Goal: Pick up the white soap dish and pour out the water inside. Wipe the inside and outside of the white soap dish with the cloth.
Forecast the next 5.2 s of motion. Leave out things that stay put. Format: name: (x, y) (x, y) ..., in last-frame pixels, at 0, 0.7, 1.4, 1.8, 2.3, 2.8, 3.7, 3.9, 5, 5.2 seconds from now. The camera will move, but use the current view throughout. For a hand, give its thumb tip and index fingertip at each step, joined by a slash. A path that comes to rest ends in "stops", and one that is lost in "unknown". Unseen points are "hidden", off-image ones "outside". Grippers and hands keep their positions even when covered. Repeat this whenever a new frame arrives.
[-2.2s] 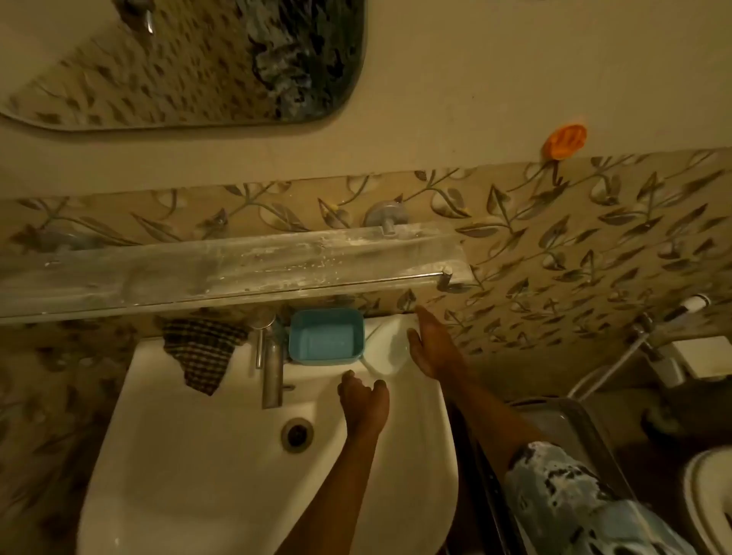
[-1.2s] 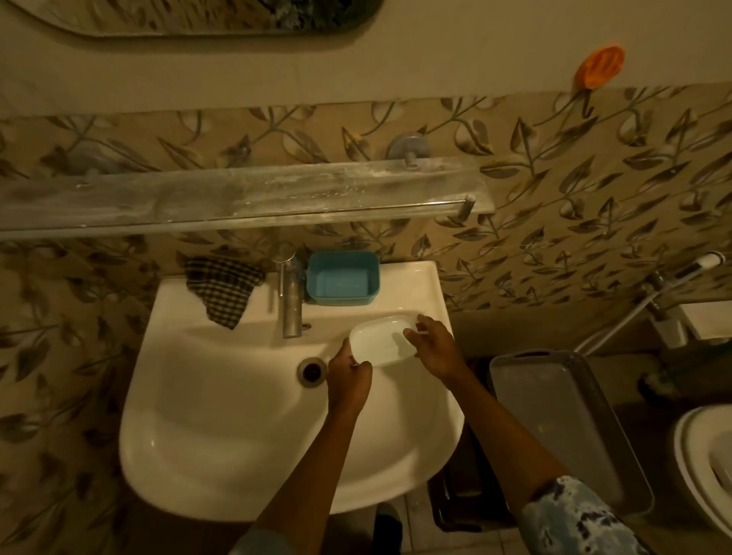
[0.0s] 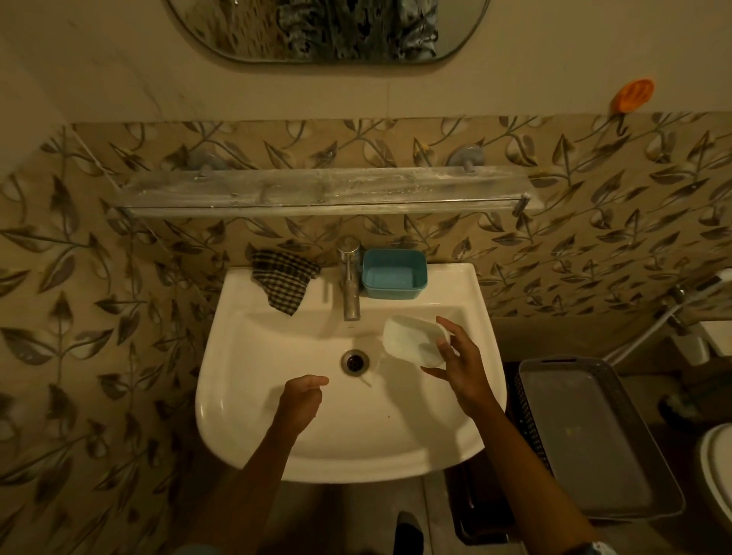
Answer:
white soap dish: (414, 341) (408, 302) (406, 304) (406, 334) (382, 371) (396, 373) (407, 366) (409, 347) (415, 344) (413, 363)
checkered cloth: (282, 278) (282, 278) (282, 278) (282, 278) (282, 278) (287, 275) (401, 339) (421, 383) (406, 390) (387, 336)
left hand: (311, 395)/(329, 383) (312, 402)/(332, 390) (324, 390)/(343, 377) (330, 382)/(350, 369) (353, 359)/(358, 344) (281, 278)/(256, 264) (406, 354)/(395, 323) (412, 405)/(440, 365) (412, 366)/(419, 355) (382, 323)/(393, 320)
right hand: (438, 338)/(437, 319) (426, 308)/(426, 281) (421, 320)/(420, 295) (422, 336)/(422, 315) (405, 362)/(389, 364) (409, 363)/(380, 366) (407, 334)/(377, 342) (430, 331)/(395, 355) (425, 334)/(417, 315) (417, 347)/(414, 322)

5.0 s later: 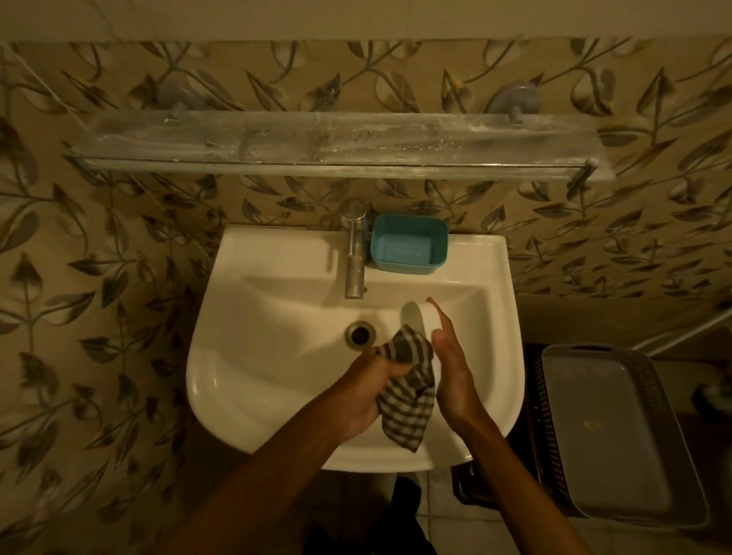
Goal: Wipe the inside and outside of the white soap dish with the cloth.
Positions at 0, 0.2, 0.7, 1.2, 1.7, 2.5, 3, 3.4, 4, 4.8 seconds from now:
white soap dish: (421, 338) (417, 359) (420, 362) (429, 351) (427, 360) (434, 330) (426, 307) (440, 319) (416, 357) (412, 308)
checkered cloth: (406, 388) (390, 324) (428, 407) (425, 366) (416, 325) (431, 355) (443, 351) (416, 337) (383, 319) (367, 333)
left hand: (413, 366)/(424, 353) (384, 311)/(397, 309) (425, 407)/(450, 392) (414, 383)/(440, 357) (417, 326)/(415, 312) (417, 365)/(436, 360) (447, 369)/(450, 311) unknown
right hand: (434, 328)/(428, 301) (422, 343)/(424, 310) (435, 338)/(408, 360) (439, 319)/(414, 331) (434, 322)/(403, 328) (438, 303)/(413, 316) (439, 301)/(424, 298) (440, 298)/(431, 290) (400, 315)/(411, 309) (437, 284)/(432, 277)

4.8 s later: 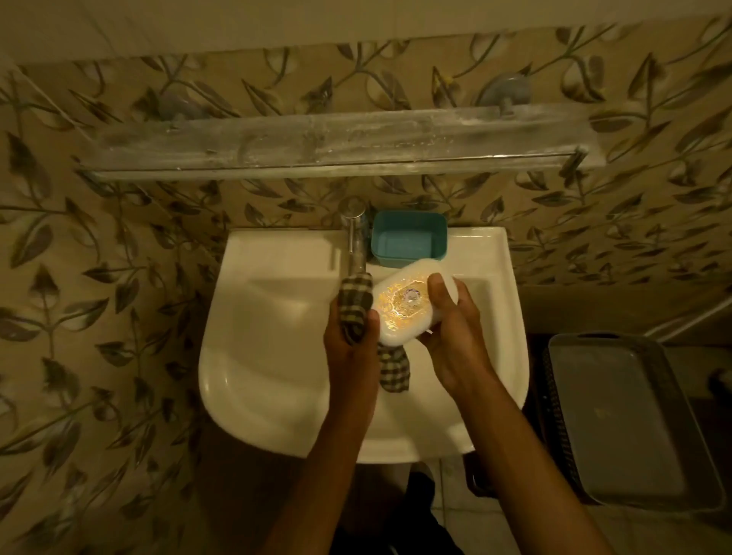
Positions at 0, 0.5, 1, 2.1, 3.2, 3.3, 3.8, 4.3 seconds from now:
white soap dish: (412, 301) (429, 323) (445, 369) (436, 365) (440, 365) (422, 360) (432, 362) (427, 383)
checkered cloth: (367, 326) (398, 329) (396, 343) (420, 317) (419, 306) (408, 298) (299, 268) (307, 250)
left hand: (372, 307)/(353, 288) (399, 323)/(403, 309) (398, 334)/(415, 330) (437, 338)/(444, 297) (442, 334)/(446, 282) (417, 303)/(418, 276) (285, 257)/(307, 259) (295, 259)/(281, 256)
right hand: (436, 276)/(431, 270) (427, 268)/(429, 270) (420, 282)/(422, 279) (451, 285)/(411, 299) (444, 279)/(405, 290) (442, 287)/(394, 302) (450, 314)/(420, 322) (438, 335)/(413, 342)

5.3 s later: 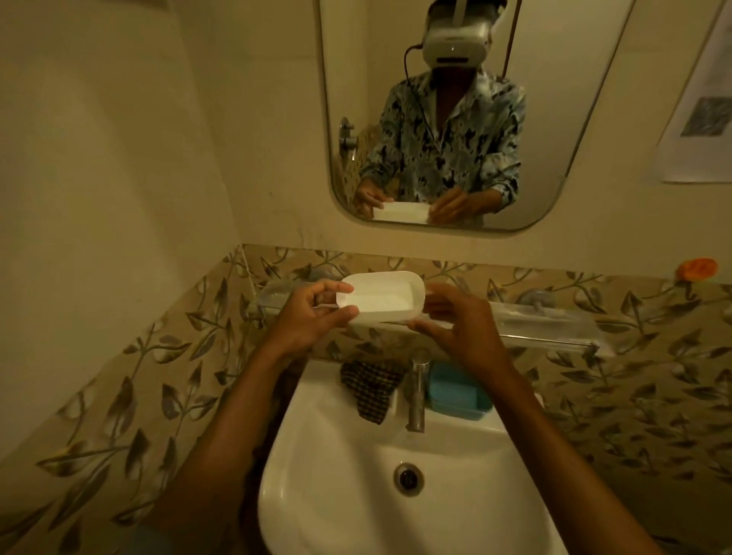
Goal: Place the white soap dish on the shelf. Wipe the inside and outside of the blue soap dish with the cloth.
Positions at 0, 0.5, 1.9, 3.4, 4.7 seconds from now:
checkered cloth: (372, 388) (372, 388) (372, 388) (490, 430) (465, 410)
blue soap dish: (456, 392) (456, 392) (456, 392) (493, 490) (477, 465)
left hand: (357, 306)/(353, 286) (363, 292)/(357, 279) (323, 364)/(326, 362) (494, 481)/(497, 431) (447, 404)/(458, 396)
right hand: (407, 322)/(415, 283) (399, 305)/(413, 298) (473, 398)/(475, 390) (505, 454)/(487, 444) (525, 482)/(504, 466)

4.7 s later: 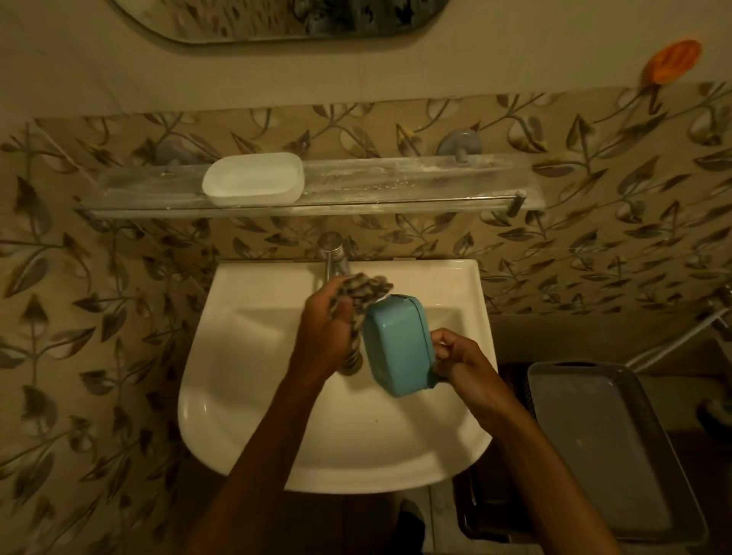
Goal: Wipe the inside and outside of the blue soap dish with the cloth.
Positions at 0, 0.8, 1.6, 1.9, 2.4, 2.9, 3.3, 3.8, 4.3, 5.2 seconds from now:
checkered cloth: (360, 300) (404, 320) (380, 310) (375, 323) (338, 292) (383, 332) (394, 338) (356, 334) (323, 343) (419, 319)
blue soap dish: (399, 344) (429, 352) (423, 342) (424, 343) (414, 323) (432, 355) (416, 339) (440, 361) (417, 365) (439, 351)
left hand: (343, 296)/(358, 283) (396, 320)/(402, 294) (378, 314)/(392, 295) (397, 312)/(405, 310) (320, 253)/(335, 248) (428, 348)/(426, 302) (432, 346)/(436, 301) (413, 334)/(419, 305) (406, 341)/(405, 306) (407, 298)/(411, 265)
right hand: (437, 359)/(413, 349) (454, 317)/(433, 330) (456, 307)/(447, 333) (464, 296)/(430, 314) (472, 275)/(440, 303) (447, 304)/(438, 322) (437, 308)/(415, 322) (461, 312)/(445, 326) (429, 323)/(413, 338) (461, 310)/(445, 323)

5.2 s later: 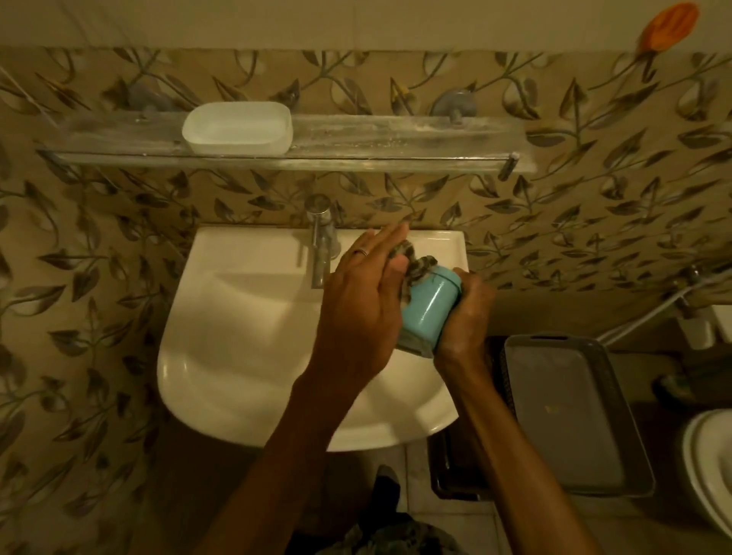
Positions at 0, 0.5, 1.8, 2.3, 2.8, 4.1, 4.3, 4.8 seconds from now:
checkered cloth: (412, 270) (367, 315) (424, 308) (422, 309) (420, 310) (395, 298) (384, 265) (385, 348)
blue soap dish: (428, 309) (405, 331) hidden hidden (451, 291) (406, 246) (402, 233) (413, 272)
left hand: (400, 252)/(404, 221) (361, 252)/(384, 255) (450, 341)/(450, 270) unknown
right hand: (452, 268)/(435, 283) (459, 274)/(398, 289) unknown

